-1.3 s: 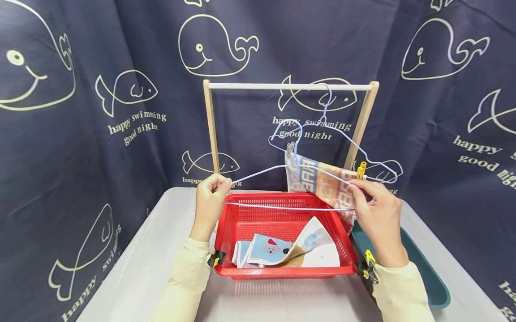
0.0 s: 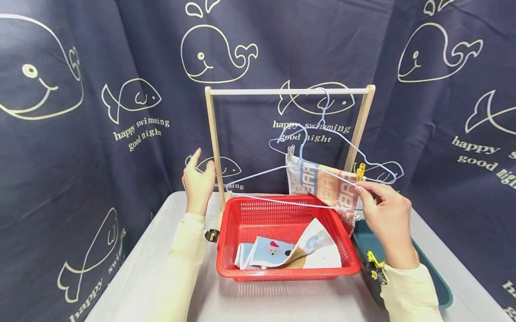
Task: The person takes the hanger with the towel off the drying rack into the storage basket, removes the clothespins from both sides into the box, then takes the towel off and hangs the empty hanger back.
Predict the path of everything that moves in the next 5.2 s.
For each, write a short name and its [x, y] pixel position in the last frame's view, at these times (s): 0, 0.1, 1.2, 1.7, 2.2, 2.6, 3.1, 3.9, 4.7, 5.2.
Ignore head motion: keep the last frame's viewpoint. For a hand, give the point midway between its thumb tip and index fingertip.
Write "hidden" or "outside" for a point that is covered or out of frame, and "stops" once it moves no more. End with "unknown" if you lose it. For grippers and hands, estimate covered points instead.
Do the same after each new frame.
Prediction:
blue wire hanger: [298, 179] [300, 178] [299, 179] [299, 179] [301, 177] [301, 155] [292, 130] [265, 125] [260, 140] [259, 141]
left hand: [208, 155] [208, 152] [224, 160] [226, 165] stops
right hand: [363, 185] [365, 185] [366, 187] [365, 187] [367, 187] [367, 171] [354, 143] [311, 131] [306, 147] [305, 150]

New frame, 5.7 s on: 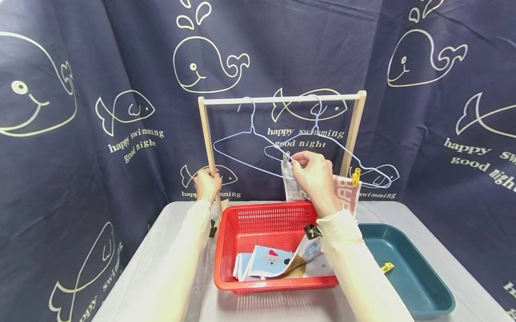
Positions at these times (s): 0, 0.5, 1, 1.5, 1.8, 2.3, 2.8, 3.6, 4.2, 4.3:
right hand: [298, 160] [298, 162] [303, 159] [312, 155] [325, 148] [346, 141] [364, 146] [361, 160] stops

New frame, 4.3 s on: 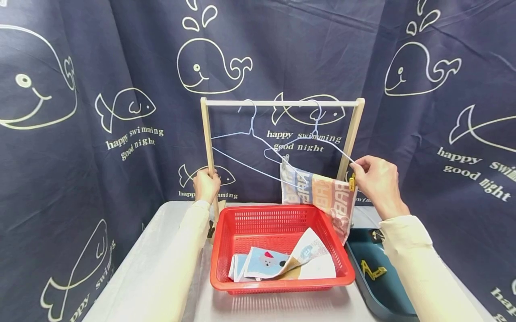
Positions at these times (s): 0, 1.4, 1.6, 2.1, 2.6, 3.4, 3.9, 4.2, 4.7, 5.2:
pale lavender notched hanger: [318, 154] [320, 126] [319, 126] [316, 146] [314, 173] [311, 203] [310, 205] [307, 197] [299, 178] [288, 169]
striped lettered towel: [318, 195] [323, 181] [321, 183] [317, 199] [317, 212] [317, 220] [318, 220] [318, 218] [318, 215] [301, 220]
yellow clothespin: [352, 183] [366, 160] [365, 162] [359, 182] [354, 206] [358, 247] [362, 247] [361, 232] [356, 206] [344, 196]
grey clothespin: [285, 161] [285, 137] [282, 138] [278, 155] [277, 180] [275, 216] [272, 222] [269, 211] [262, 191] [246, 185]
right hand: [361, 164] [377, 136] [376, 137] [370, 159] [364, 185] [366, 223] [368, 223] [369, 211] [363, 187] [352, 175]

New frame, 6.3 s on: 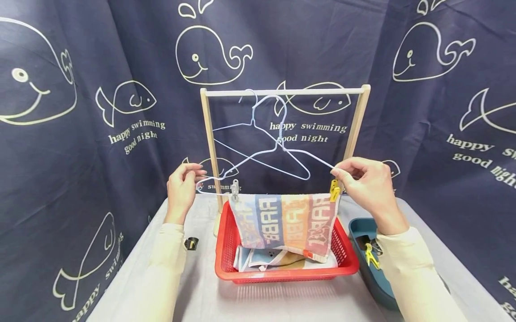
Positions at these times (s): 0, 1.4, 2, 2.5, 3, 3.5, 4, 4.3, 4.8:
pale lavender notched hanger: [278, 168] [281, 178] [281, 178] [278, 172] stops
grey clothespin: [235, 190] [236, 201] stops
left hand: [200, 168] [219, 190] stops
right hand: [340, 169] [340, 179] [344, 174] [355, 178] [343, 188] [339, 190] [339, 194] stops

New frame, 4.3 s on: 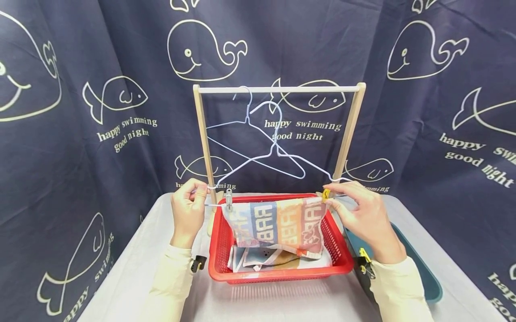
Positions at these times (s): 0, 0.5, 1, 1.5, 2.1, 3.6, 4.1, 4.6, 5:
yellow clothespin: [326, 195] [327, 195] [327, 195] [327, 196] [328, 197] [331, 196] [334, 192] [337, 189] [342, 188]
right hand: [332, 196] [333, 196] [334, 194] [334, 194] [337, 192] [342, 193] [342, 192] [344, 191] [348, 189]

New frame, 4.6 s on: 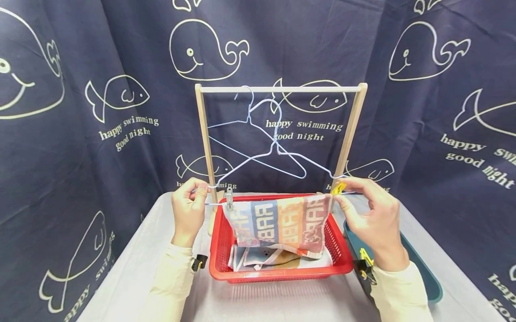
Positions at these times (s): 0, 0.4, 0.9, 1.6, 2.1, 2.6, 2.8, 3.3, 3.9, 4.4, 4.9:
yellow clothespin: [338, 189] [343, 188] [362, 185] [379, 192] [375, 198] [373, 207] [371, 212] [370, 221] [371, 228] [361, 244] [361, 244]
right hand: [345, 191] [349, 189] [366, 186] [382, 191] [377, 198] [375, 207] [374, 211] [372, 222] stops

